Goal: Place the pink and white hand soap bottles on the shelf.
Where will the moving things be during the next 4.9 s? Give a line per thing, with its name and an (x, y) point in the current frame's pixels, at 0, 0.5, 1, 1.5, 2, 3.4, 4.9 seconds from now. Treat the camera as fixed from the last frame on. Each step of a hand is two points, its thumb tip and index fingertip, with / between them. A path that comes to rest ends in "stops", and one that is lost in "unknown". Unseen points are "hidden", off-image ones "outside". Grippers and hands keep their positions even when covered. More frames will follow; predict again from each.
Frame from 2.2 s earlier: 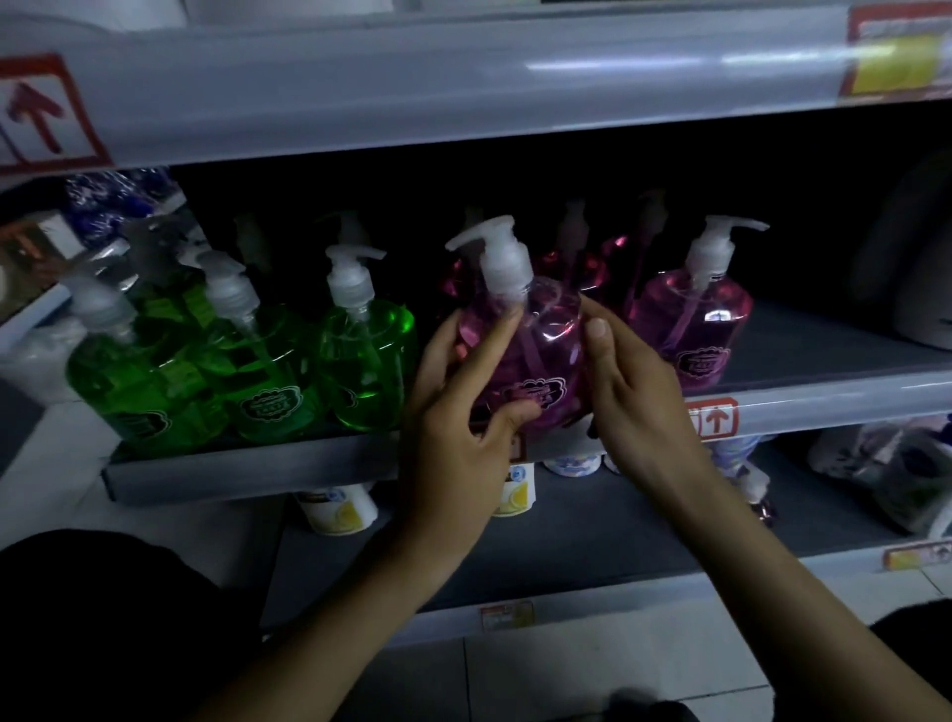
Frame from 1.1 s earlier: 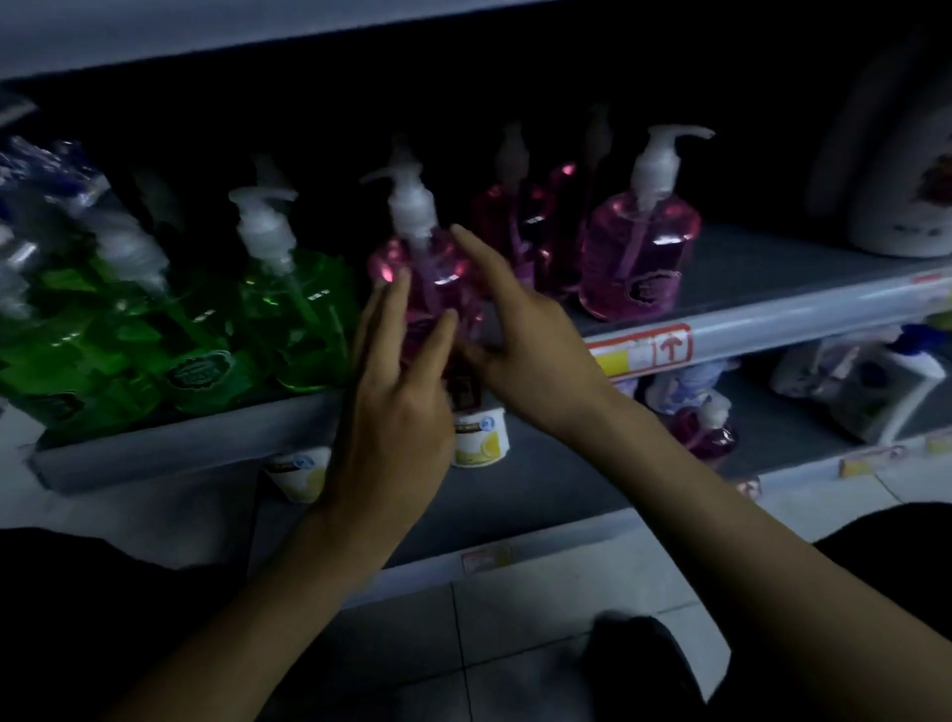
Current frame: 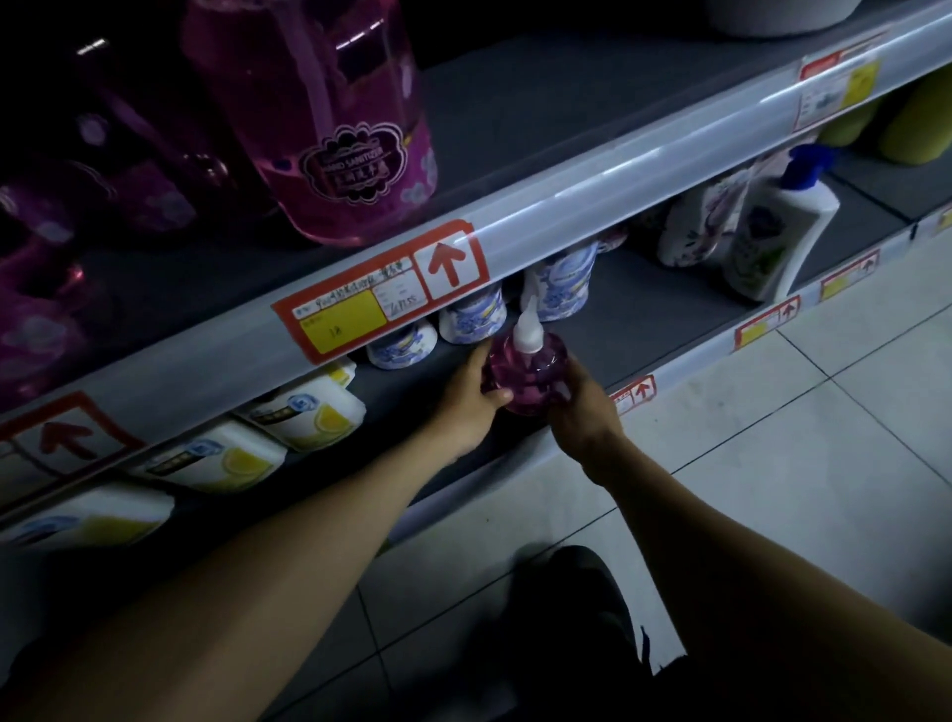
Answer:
pink hand soap pump bottle: (527, 369) (449, 438) (52, 693) outside outside (166, 176) (220, 197)
white Safeguard soap bottle with blue pump: (779, 235) (779, 235) (779, 235) (779, 235) (779, 235) (779, 235) (693, 321)
left hand: (508, 401)/(499, 337) (446, 460)/(422, 402) unknown
right hand: (529, 391)/(546, 347) (479, 483)/(470, 428) (245, 639)/(236, 531) outside (33, 382)/outside (257, 209)/outside (712, 335)/(712, 257)

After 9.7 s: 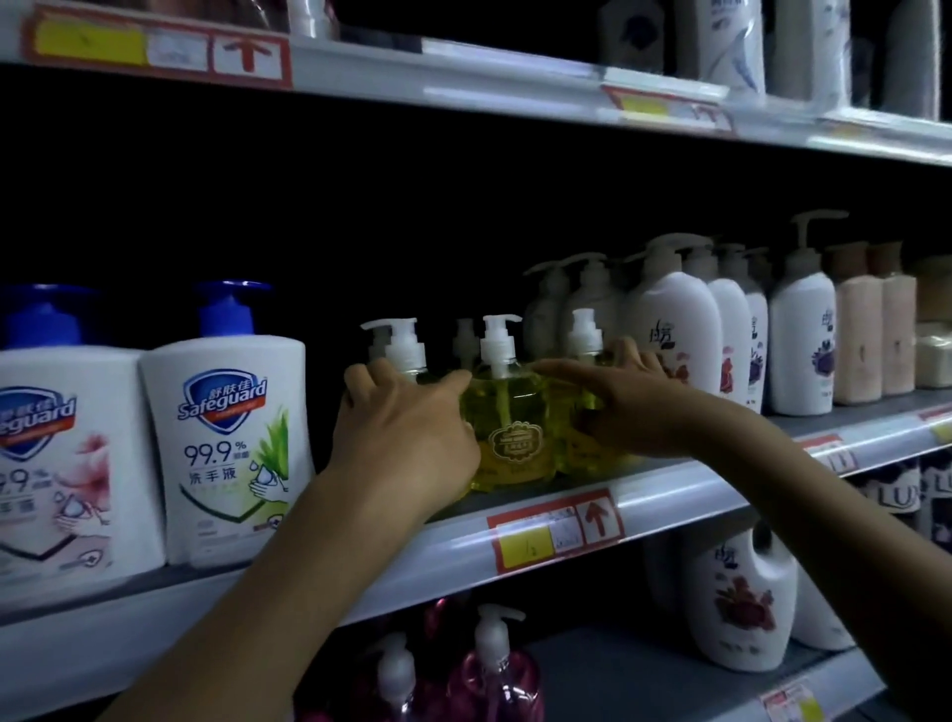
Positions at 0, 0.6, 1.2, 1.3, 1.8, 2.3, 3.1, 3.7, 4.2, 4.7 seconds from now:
left hand: (465, 411)/(464, 343) (486, 412)/(509, 344) (534, 419)/(516, 340) (536, 418)/(517, 340) outside outside/(431, 658) outside/(316, 702) outside outside outside
right hand: (569, 410)/(527, 349) (588, 444)/(559, 352) (569, 454)/(551, 353) (568, 453)/(550, 354) outside/(555, 685) outside/(471, 661) outside/(355, 704) outside outside outside

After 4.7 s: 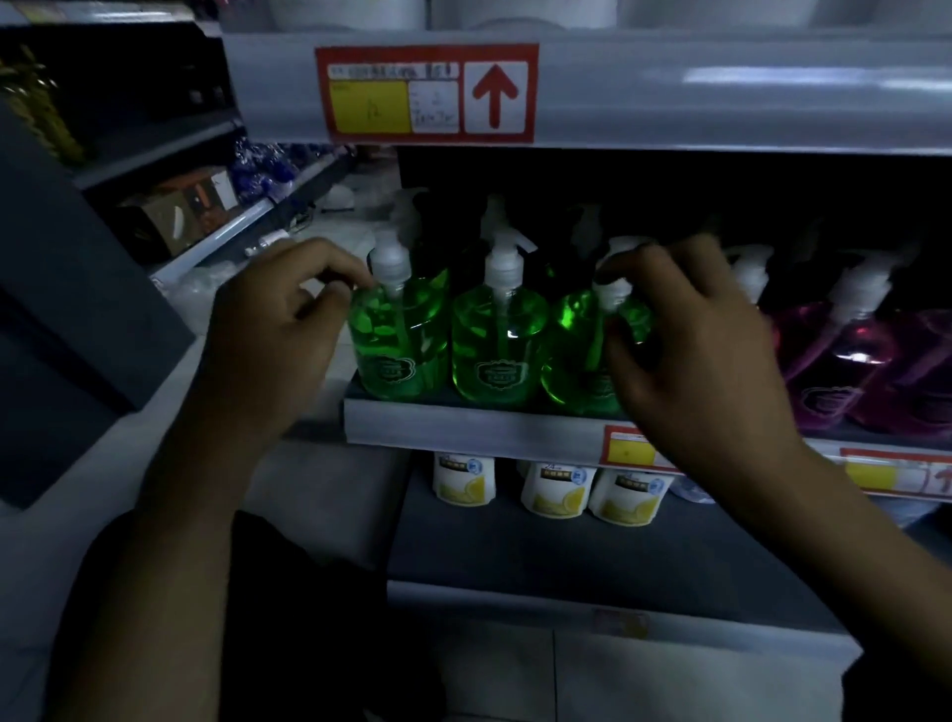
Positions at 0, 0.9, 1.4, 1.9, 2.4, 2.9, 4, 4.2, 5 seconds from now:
left hand: (342, 281)/(372, 280) (460, 335)/(471, 283) (538, 354)/(539, 280) (733, 367)/(760, 296) (758, 386)/(783, 303) (881, 390)/(923, 304) outside outside outside
right hand: (611, 328)/(608, 276) (591, 347)/(580, 265) (584, 384)/(568, 292) (828, 397)/(834, 306) (813, 417)/(825, 325) outside outside outside outside

